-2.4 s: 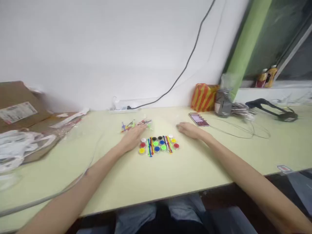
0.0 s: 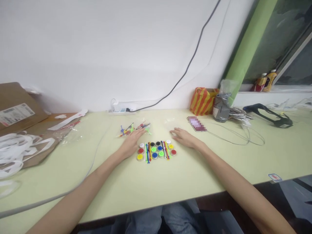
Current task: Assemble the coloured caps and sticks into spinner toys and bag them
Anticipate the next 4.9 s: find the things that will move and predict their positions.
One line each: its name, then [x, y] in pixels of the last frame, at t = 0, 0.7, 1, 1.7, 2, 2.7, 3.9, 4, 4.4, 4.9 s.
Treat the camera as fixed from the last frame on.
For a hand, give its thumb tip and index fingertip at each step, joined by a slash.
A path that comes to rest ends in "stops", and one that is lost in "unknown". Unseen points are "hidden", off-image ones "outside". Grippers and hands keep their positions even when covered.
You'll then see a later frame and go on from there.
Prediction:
clear plastic bag: [171, 124] [171, 124] [171, 122] [172, 119] [172, 118] [144, 123] [148, 132] [132, 124] [110, 142] [101, 164]
green spinner cap: [147, 129] [147, 129] [147, 129] hidden hidden hidden hidden hidden [169, 128] [172, 127]
left hand: [134, 144]/[147, 131] [137, 140]/[147, 131] [136, 138]/[140, 125] [136, 139]/[138, 125] [136, 139]/[139, 125] [146, 134]/[146, 122] [140, 128]/[140, 129] [133, 125]/[131, 122] [113, 148]/[110, 130] [145, 132]/[150, 123]
right hand: [173, 137]/[170, 132] [175, 133]/[173, 128] [155, 134]/[151, 126] [172, 121]/[165, 115] [182, 115]/[166, 102] [158, 130]/[157, 118] [155, 139]/[159, 123] [159, 133]/[162, 120] [171, 132]/[168, 132] [172, 130]/[169, 129]

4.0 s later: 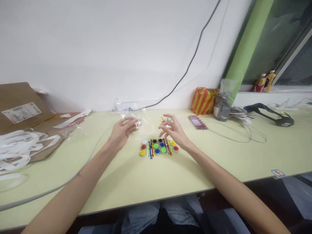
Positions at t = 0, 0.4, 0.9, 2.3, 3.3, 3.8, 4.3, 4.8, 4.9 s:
clear plastic bag: [135, 119] [113, 138] [104, 158] stops
green spinner cap: hidden [171, 126] [173, 125] [158, 135] [176, 138] stops
green spinner stick: hidden hidden [172, 125] [163, 133] [180, 141] [184, 138] [184, 141] stops
left hand: [136, 121]/[134, 119] [116, 145]/[114, 128] [148, 128]/[152, 119] [159, 138]/[156, 135] [155, 137]/[160, 133] stops
right hand: [161, 128]/[164, 117] [173, 130]/[169, 130] [174, 128]/[171, 127] [157, 136]/[160, 137] [178, 137]/[177, 137] [184, 135]/[183, 136] [185, 140]/[185, 140] [184, 143]/[184, 143] [184, 142]/[184, 143]

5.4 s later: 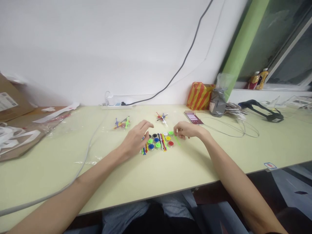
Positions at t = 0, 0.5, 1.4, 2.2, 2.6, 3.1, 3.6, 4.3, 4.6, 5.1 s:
white spinner cap: [164, 122] [164, 121] [152, 130] [147, 130] [148, 130] [156, 129] [167, 129] [174, 135] stops
white spinner stick: [166, 124] [166, 124] [153, 126] [180, 136] [180, 138] stops
left hand: [147, 133]/[154, 130] [147, 133]/[154, 131] [156, 132]/[152, 134] [150, 129]/[148, 131] [149, 129]/[147, 131] [155, 134]/[152, 130] [155, 132]/[153, 123] [148, 131]/[151, 122] stops
right hand: [181, 136]/[177, 138] [163, 121]/[164, 121] [153, 130]/[156, 130] [180, 136]/[180, 133] [184, 139]/[182, 139] [160, 129]/[160, 129] [165, 128]/[166, 129] [177, 136]/[176, 135] [177, 137]/[176, 137] [178, 137]/[176, 138]

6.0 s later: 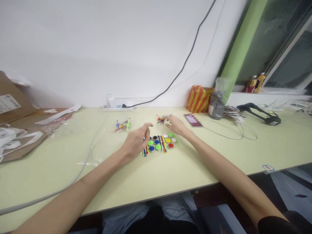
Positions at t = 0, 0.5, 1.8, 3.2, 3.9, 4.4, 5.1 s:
black spinner cap: [162, 121] [162, 121] [156, 132] [146, 129] [151, 131] [161, 129] [179, 144]
black spinner stick: [162, 121] [160, 123] [157, 127] [183, 140] [181, 143] stops
left hand: [148, 134]/[153, 127] [147, 134]/[152, 125] [156, 133]/[153, 133] [148, 130]/[146, 132] [154, 133]/[151, 130] [160, 140]/[154, 131] [153, 135]/[155, 125]
right hand: [167, 124]/[164, 120] [165, 121]/[162, 122] [155, 130]/[159, 131] [183, 143]/[184, 141] [172, 131]/[174, 133] [162, 129]/[162, 130] [182, 145]/[180, 146]

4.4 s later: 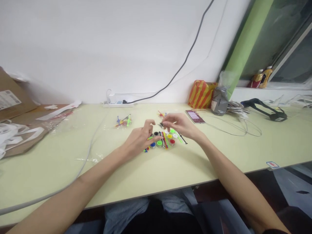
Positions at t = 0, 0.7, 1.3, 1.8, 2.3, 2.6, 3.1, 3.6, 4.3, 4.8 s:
black spinner cap: [162, 125] [179, 140] stops
red spinner cap: [160, 114] [160, 114] [160, 114] [160, 114] [155, 114] [150, 122] [157, 128] [159, 131] [154, 131] [156, 131]
red spinner stick: [161, 116] [161, 116] [161, 116] [161, 116] [151, 113] [147, 118] [157, 123] [161, 130] [182, 136] [182, 137]
left hand: [160, 136]/[155, 127] [153, 131]/[155, 121] [154, 131]/[156, 122] [154, 131]/[156, 123] [152, 130]/[155, 125] [154, 130]/[151, 131] [156, 132]/[155, 130] [162, 136]/[157, 137] [158, 134]/[154, 132] [158, 135]/[156, 132]
right hand: [163, 125]/[163, 126] [183, 142]/[181, 143] [180, 142]/[179, 142] [169, 114]/[168, 114] [157, 114]/[154, 111] [153, 124]/[155, 123] [157, 128]/[158, 127] [157, 132]/[163, 133] [178, 129]/[184, 133] [172, 128]/[177, 134]

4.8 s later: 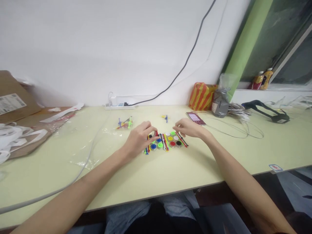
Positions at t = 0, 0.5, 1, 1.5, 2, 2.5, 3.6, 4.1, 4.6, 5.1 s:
red spinner cap: [156, 133] [166, 125] [183, 132] [181, 132] [181, 132] [181, 132] [181, 132] [181, 132] hidden hidden
blue spinner cap: [166, 118] [166, 118] [166, 118] [166, 118] [166, 115] [163, 115] [158, 131] [153, 132] [147, 128] [152, 132]
blue spinner stick: [167, 120] [167, 120] [167, 120] [167, 120] [164, 115] [162, 110] [160, 126] [159, 124] [165, 126] [184, 137]
left hand: [159, 136]/[157, 134] [161, 136]/[159, 123] [154, 132]/[157, 124] [153, 132]/[157, 123] [152, 132]/[156, 123] [155, 130]/[154, 120] [158, 137]/[154, 140] [159, 134]/[154, 139] [151, 130]/[148, 135] [154, 133]/[148, 137]
right hand: [173, 130]/[178, 136] [167, 127]/[168, 130] [184, 132]/[186, 135] [186, 128]/[186, 133] [165, 118]/[167, 118] [165, 119]/[166, 120] [158, 130]/[160, 134] [157, 128]/[159, 132] [164, 125]/[167, 128] [179, 130]/[185, 137]

